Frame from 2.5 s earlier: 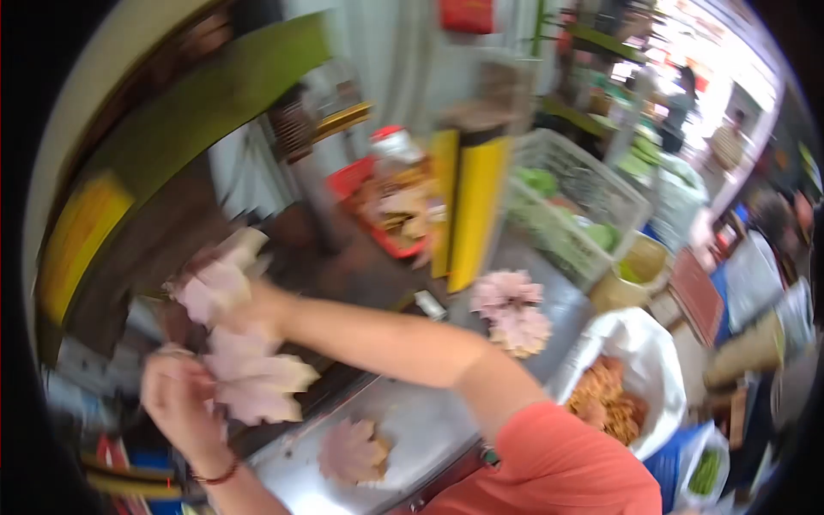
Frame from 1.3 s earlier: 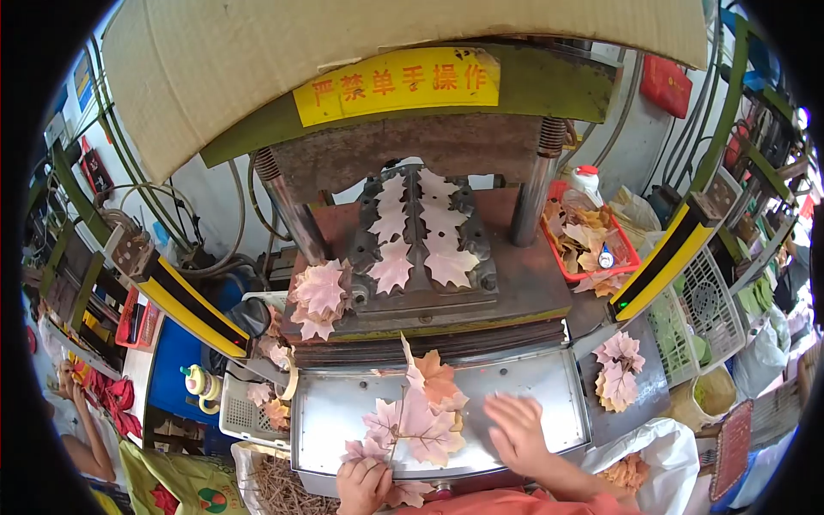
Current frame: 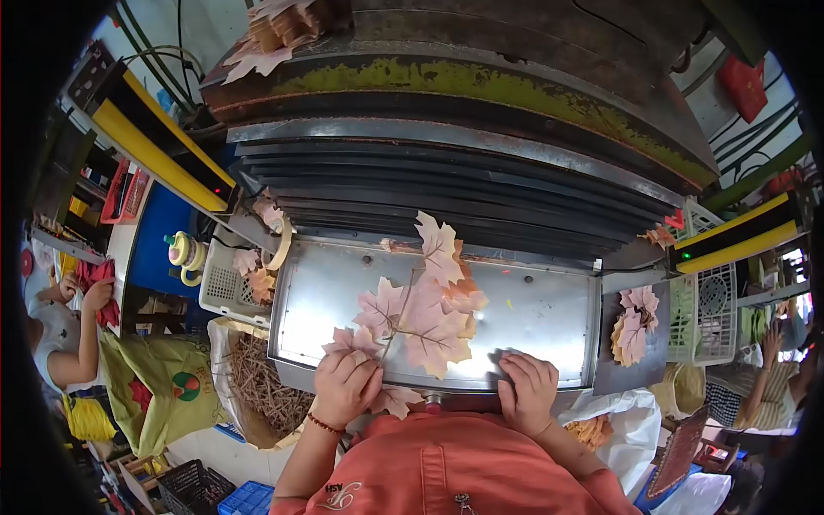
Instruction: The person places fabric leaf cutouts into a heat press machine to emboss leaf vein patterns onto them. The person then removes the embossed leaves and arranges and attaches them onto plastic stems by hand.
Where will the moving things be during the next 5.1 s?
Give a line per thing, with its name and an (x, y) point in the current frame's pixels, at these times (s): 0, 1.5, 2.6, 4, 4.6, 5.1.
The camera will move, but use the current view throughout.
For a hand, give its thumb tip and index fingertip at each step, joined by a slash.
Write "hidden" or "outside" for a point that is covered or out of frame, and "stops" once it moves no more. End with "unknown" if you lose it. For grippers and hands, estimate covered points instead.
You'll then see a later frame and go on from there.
pink maple leaf sprig on plastic stem: (409, 322) (385, 321) (418, 408) (634, 331) stops
pink fabric leaf cutout: hidden hidden hidden hidden (481, 276) (464, 268)
left hand: (375, 369)/(375, 365) (388, 361)/(388, 353) (280, 320)/(285, 327) (421, 330)/(411, 292) (447, 291)/(444, 271) (437, 268)/(440, 255)
right hand: (502, 383)/(502, 364) (410, 341)/(410, 332) (478, 402)/(478, 392) (470, 296)/(473, 276) (491, 279)/(484, 262) (479, 275)/(482, 259)

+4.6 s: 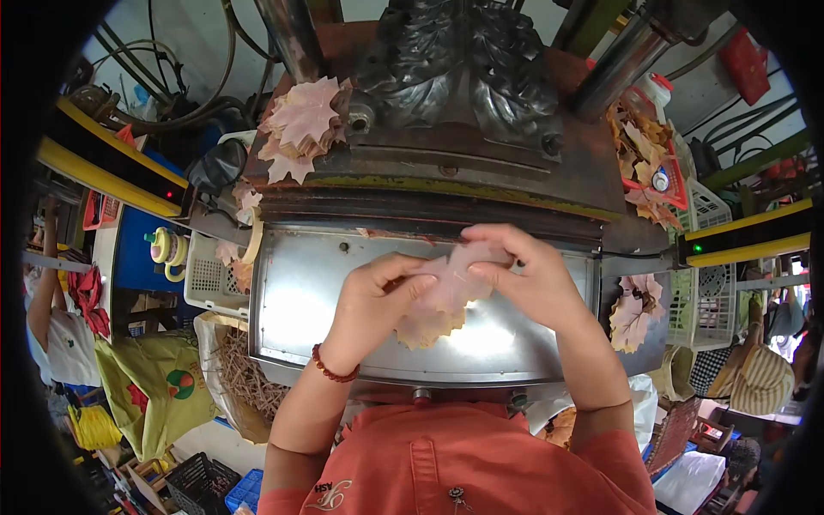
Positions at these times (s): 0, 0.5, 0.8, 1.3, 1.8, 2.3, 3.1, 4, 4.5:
pink fabric leaf cutout: (466, 270) (447, 269) (500, 117) (494, 12) (499, 9) (508, 3) stops
pink fabric leaf cutout: hidden hidden hidden hidden (488, 30) (493, 52) stops
pink fabric leaf cutout: hidden hidden hidden hidden (408, 282) (453, 201) (504, 107) stops
left hand: (429, 285)/(426, 261) (416, 261)/(420, 244) (403, 285)/(388, 248) (400, 289)/(395, 277) (385, 269)/(380, 266) (403, 249)/(397, 237) (382, 270)/(384, 260) (298, 106)/(292, 103) (293, 105)/(286, 95)
right hand: (479, 270)/(471, 251) (464, 269)/(468, 249) (543, 106)/(548, 72) outside (500, 21)/(502, 9) (486, 182)/(504, 175) (492, 5)/outside (403, 11)/(417, 1) outside

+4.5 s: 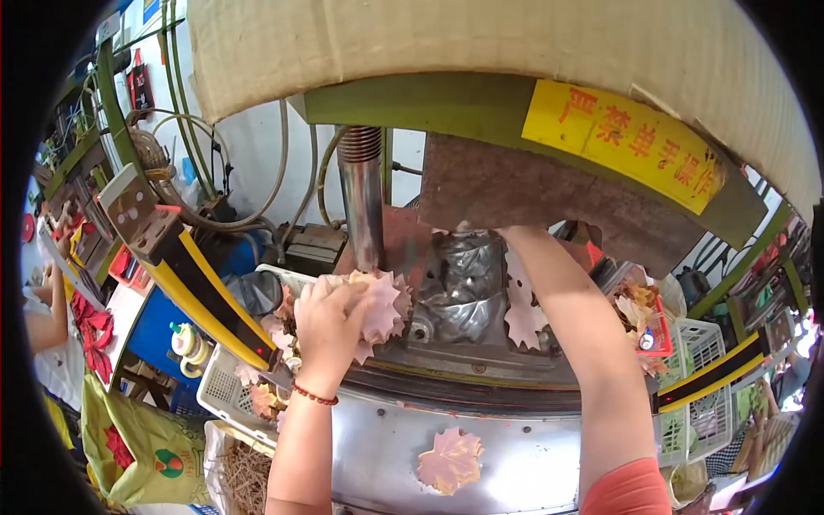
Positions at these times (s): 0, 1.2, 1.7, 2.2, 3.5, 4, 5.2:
pink maple leaf sprig on plastic stem: hidden hidden hidden hidden (432, 480) (424, 483) (380, 495)
pink fabric leaf cutout: (377, 304) (464, 252) (464, 256) (464, 256) (464, 256) hidden hidden
pink fabric leaf cutout: hidden (383, 301) (475, 303) (464, 306) (464, 306) hidden hidden
left hand: (368, 302)/(362, 290) (378, 293)/(375, 283) (467, 317)/(468, 292) (493, 233)/(492, 230) (382, 503)/(381, 502) (382, 502)/(380, 501) outside/(377, 512)
right hand: (455, 189)/(455, 173) (473, 243)/(479, 227) (500, 220)/(490, 218) (526, 236)/(524, 246) (502, 514)/(509, 499) (512, 511)/(513, 499) (608, 476)/(607, 478)

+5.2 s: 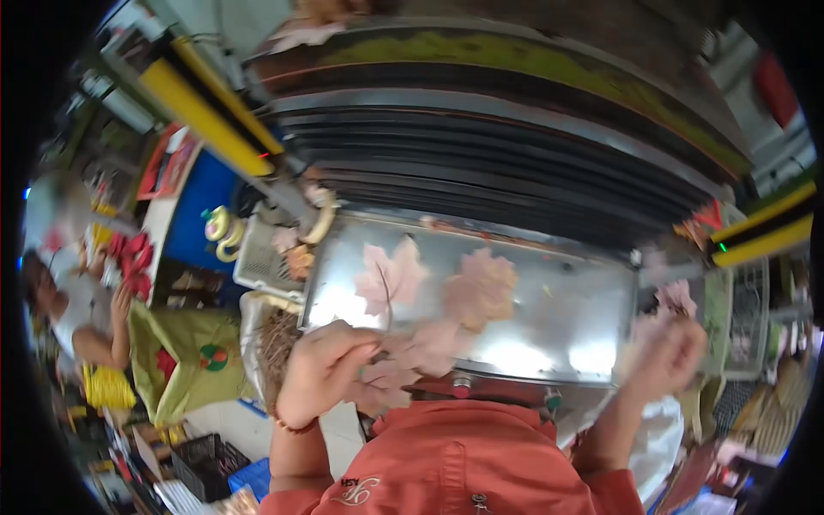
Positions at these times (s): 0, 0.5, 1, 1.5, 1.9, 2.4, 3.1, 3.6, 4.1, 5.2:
pink maple leaf sprig on plastic stem: (397, 328) (457, 314) (451, 323) (404, 364) (434, 366) (457, 376) (661, 322) (670, 327) stops
left hand: (378, 353)/(385, 342) (456, 357)/(465, 338) (435, 376)/(449, 348) (415, 281)/(427, 271) (420, 302)/(440, 274) (445, 326)/(457, 312) (292, 294)/(290, 270) (256, 349)/(240, 338) (399, 291)/(400, 279) (468, 267)/(482, 240)
right hand: (655, 335)/(654, 336) (486, 344)/(493, 333) (482, 361)/(482, 349) (435, 356)/(437, 343) (463, 348)/(468, 335) (488, 365)/(486, 353) (677, 322)/(689, 321) (684, 312)/(702, 301) (496, 266)/(499, 251) (566, 238)/(557, 226)

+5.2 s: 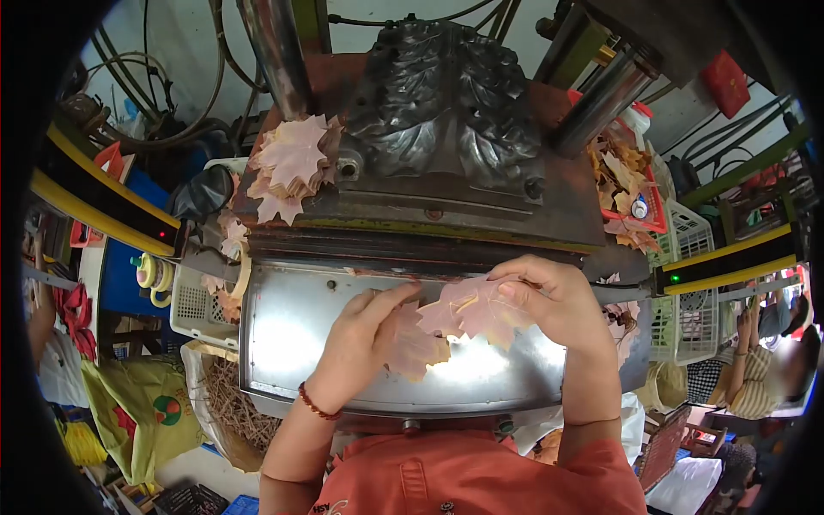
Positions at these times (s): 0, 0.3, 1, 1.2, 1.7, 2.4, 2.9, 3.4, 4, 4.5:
pink fabric leaf cutout: (487, 309) (464, 305) (483, 49) (489, 53) (485, 52) (478, 51) (478, 51) hidden hidden hidden
pink fabric leaf cutout: hidden hidden (409, 296) (402, 295) (453, 264) (479, 151) (484, 150) stops
pink fabric leaf cutout: hidden hidden hidden hidden hidden hidden (428, 55) (388, 44) (399, 39) (409, 35)
pink fabric leaf cutout: hidden hidden hidden hidden hidden hidden (307, 149) (297, 148) (320, 79) (406, 75)
left hand: (398, 323)/(410, 294) (424, 304)/(409, 292) (394, 282)/(392, 273) (389, 278)/(387, 271) (437, 264)/(426, 249) (347, 114)/(338, 90) (291, 146)/(283, 142) (288, 149)/(283, 142) (295, 121)/(287, 112) (280, 129)/(279, 123)
right hand: (503, 289)/(492, 274) (479, 285)/(472, 265) (479, 31)/(485, 23) (497, 24)/(504, 17) (499, 64)/(510, 47) (505, 157)/(505, 129) (388, 100)/(388, 89) (387, 10)/(400, 11) (306, 60)/(349, 77) (431, 24)/(448, 18)

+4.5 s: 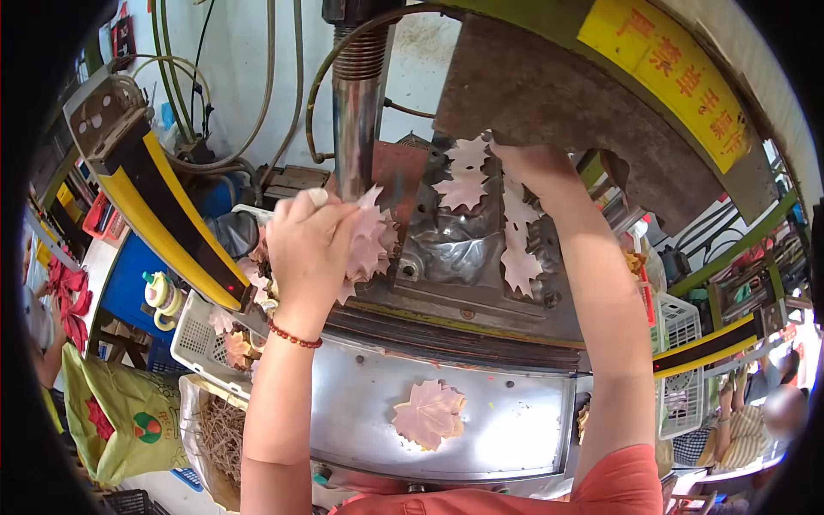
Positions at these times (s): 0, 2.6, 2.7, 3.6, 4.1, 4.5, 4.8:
pink maple leaf sprig on plastic stem: hidden hidden hidden hidden (431, 463) (395, 461) (418, 443)
pink fabric leaf cutout: (366, 232) (403, 216) (403, 216) hidden hidden hidden hidden

